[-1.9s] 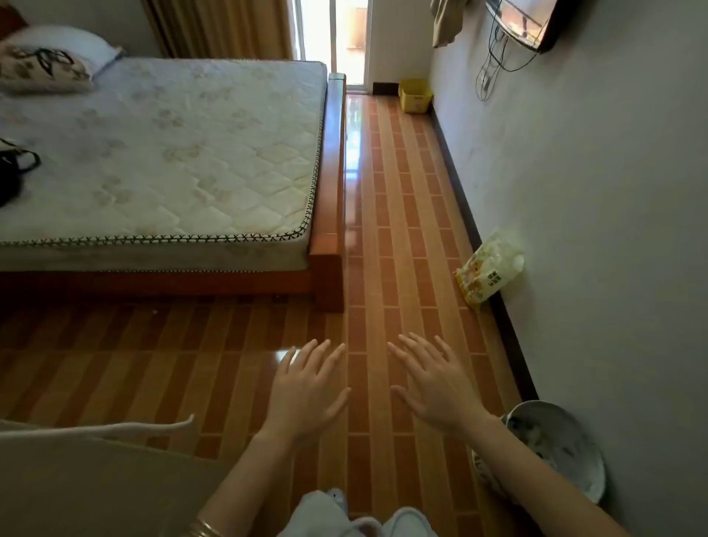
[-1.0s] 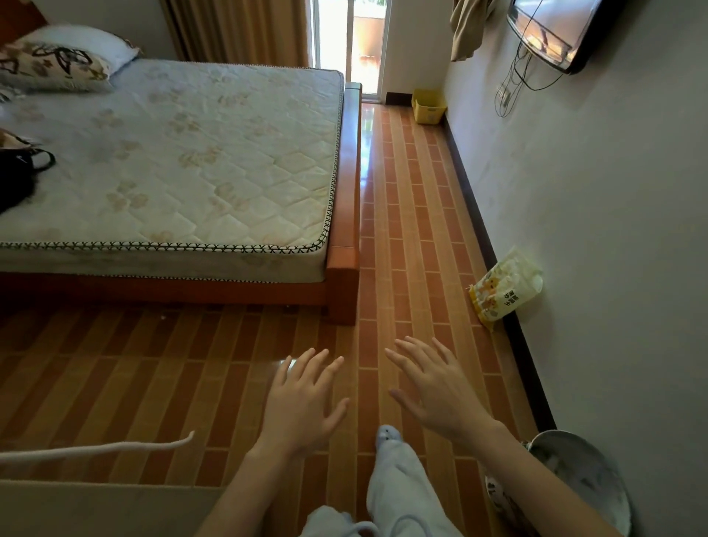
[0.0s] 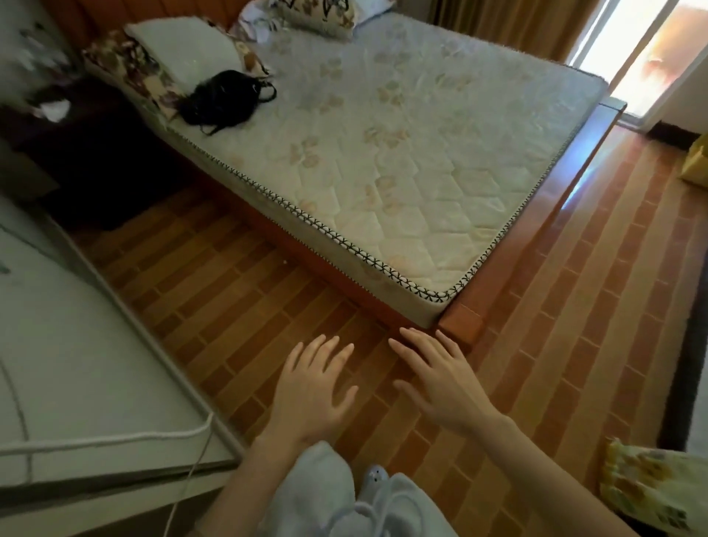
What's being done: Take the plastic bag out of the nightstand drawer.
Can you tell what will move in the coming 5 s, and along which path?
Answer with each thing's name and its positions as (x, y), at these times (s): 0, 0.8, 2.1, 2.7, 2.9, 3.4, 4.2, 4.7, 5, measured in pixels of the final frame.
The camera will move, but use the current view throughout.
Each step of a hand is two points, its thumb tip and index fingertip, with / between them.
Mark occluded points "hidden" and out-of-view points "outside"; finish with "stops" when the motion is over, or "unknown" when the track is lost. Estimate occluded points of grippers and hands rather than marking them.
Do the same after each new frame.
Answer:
left hand: (356, 387)/(349, 351) (235, 241)/(225, 224) (139, 138)/(128, 140) (52, 99)/(41, 98) (55, 104)/(47, 105) (29, 66)/(22, 67) (15, 89)/(15, 91) (79, 156)/(76, 155) (107, 187)/(104, 186)
right hand: (395, 378)/(392, 340) (264, 215)/(257, 198) (162, 129)/(151, 124) (75, 85)/(68, 81) (75, 90)/(70, 89) (51, 59)/(45, 58) (34, 73)/(31, 74) (102, 155)/(93, 150) (124, 183)/(115, 179)

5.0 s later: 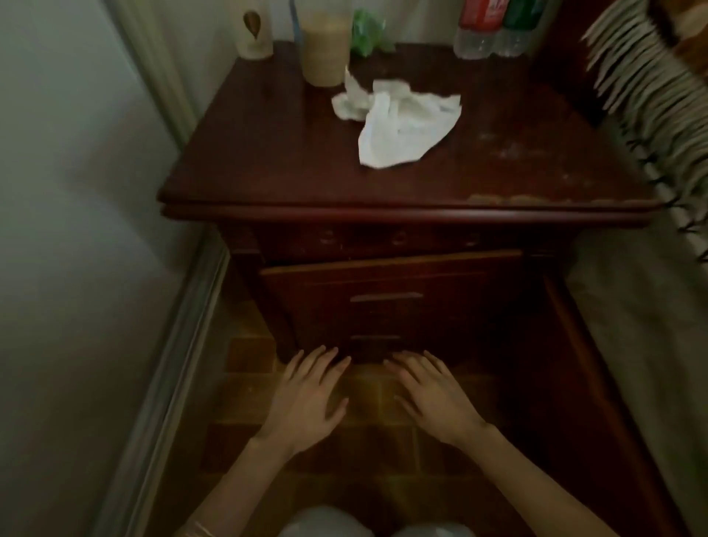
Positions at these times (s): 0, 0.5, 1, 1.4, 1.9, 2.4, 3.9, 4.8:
clear plastic bag: hidden hidden hidden hidden (371, 350) (371, 350) (354, 365) (382, 534)
dark wooden nightstand drawer: (378, 339) (378, 339) (375, 337) (376, 345) (380, 378) (384, 413) stops
left hand: (347, 401)/(345, 368) (340, 399)/(338, 363) (332, 405)/(330, 369) (329, 415)/(327, 377) (335, 429)/(334, 388) (335, 455)/(335, 413) (342, 405)/(340, 371) (365, 480)/(384, 448)
right hand: (396, 400)/(386, 364) (376, 361)/(380, 336) (382, 336)/(379, 333) (381, 345)/(379, 340) (385, 384)/(382, 380) (387, 423)/(386, 420) (389, 372)/(377, 353) (422, 533)/(407, 521)

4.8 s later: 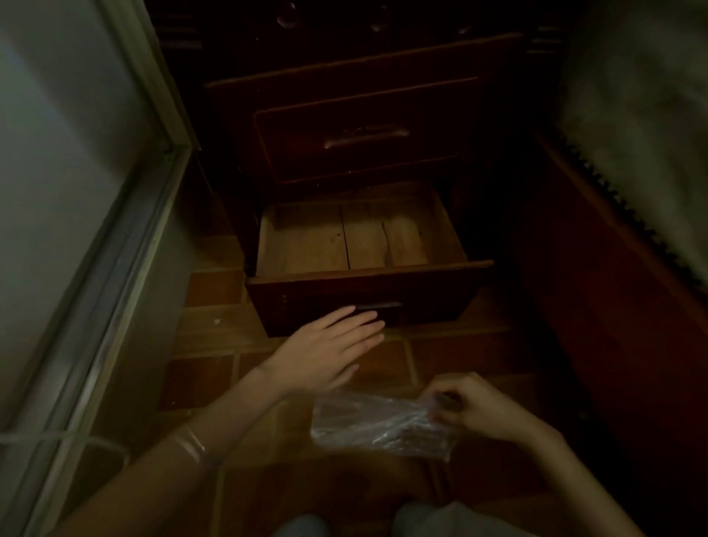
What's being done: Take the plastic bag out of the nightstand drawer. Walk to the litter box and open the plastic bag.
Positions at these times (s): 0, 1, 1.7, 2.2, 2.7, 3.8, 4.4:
clear plastic bag: (384, 425) (365, 337) (537, 189) hidden hidden hidden hidden
dark wooden nightstand drawer: (371, 300) (361, 234) (404, 33) hidden hidden hidden hidden
left hand: (359, 365)/(377, 332) (361, 254)/(378, 218) (453, 95)/(443, 114) unknown
right hand: (430, 415)/(412, 404) (402, 334)/(387, 324) (617, 186)/(566, 166) unknown

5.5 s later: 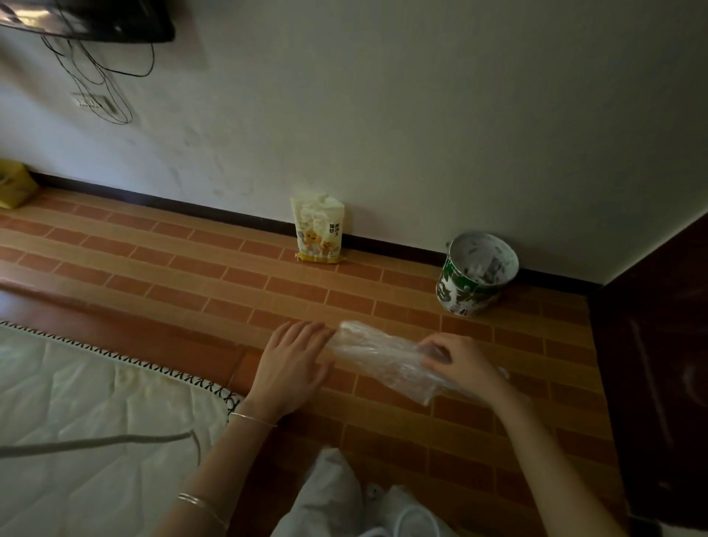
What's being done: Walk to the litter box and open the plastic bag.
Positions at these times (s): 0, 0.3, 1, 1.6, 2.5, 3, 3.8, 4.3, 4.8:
clear plastic bag: (393, 362) (381, 302) (327, 191) (283, 142) (120, 130) (69, 128) outside outside outside
left hand: (331, 359)/(332, 334) (327, 300)/(327, 282) (291, 187)/(290, 180) (257, 145)/(249, 140) (90, 140)/(80, 138) (42, 140)/(33, 139) outside outside outside
right hand: (422, 361)/(414, 350) (406, 301)/(400, 293) (344, 184)/(339, 181) (294, 132)/(290, 132) (130, 120)/(126, 121) (77, 117)/(72, 119) outside outside outside

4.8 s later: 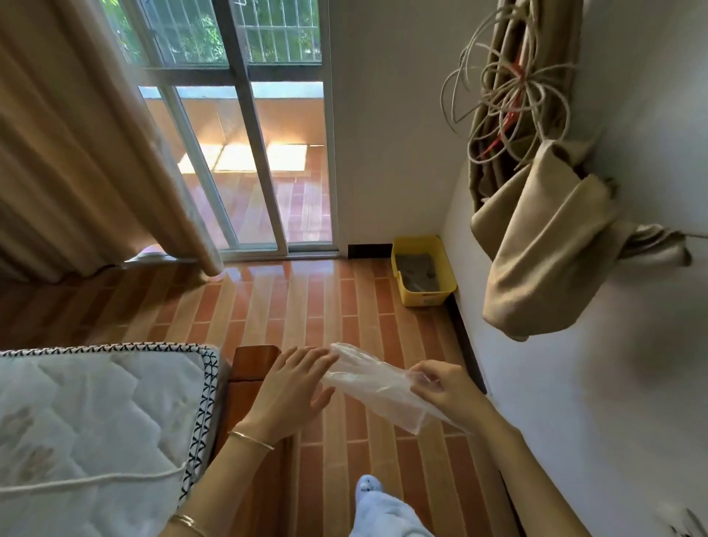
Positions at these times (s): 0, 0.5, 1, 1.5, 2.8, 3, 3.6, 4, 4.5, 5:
clear plastic bag: (382, 386) (375, 298) (344, 223) (338, 202) (376, 164) (375, 173) (378, 250) (378, 283) (371, 288) (371, 294)
left hand: (333, 388)/(336, 360) (340, 295)/(342, 278) (314, 218)/(319, 209) (310, 194)/(315, 186) (360, 149)/(372, 146) (365, 154)/(375, 157) (369, 239)/(377, 240) (368, 273)/(376, 273) (366, 280)/(374, 281) (359, 293)/(367, 294)
right hand: (409, 384)/(405, 378) (394, 293)/(392, 291) (359, 220)/(359, 219) (354, 200)/(353, 200) (386, 167)/(387, 166) (382, 178)/(383, 177) (381, 255)/(384, 254) (380, 289)/(382, 286) (377, 293)/(380, 289) (373, 303)/(378, 298)

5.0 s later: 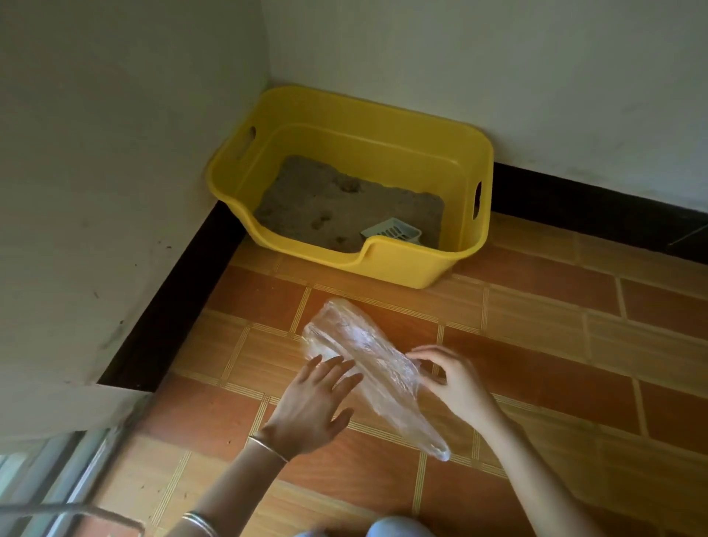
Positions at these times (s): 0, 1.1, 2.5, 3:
clear plastic bag: (374, 370) (349, 350) (375, 339) (370, 361)
left hand: (352, 415)/(358, 381) (325, 409)/(330, 385) (374, 374)/(367, 358) (305, 396)/(351, 373)
right hand: (416, 378)/(405, 353) (420, 382)/(415, 366) (392, 361)/(396, 356) (420, 353)/(415, 361)

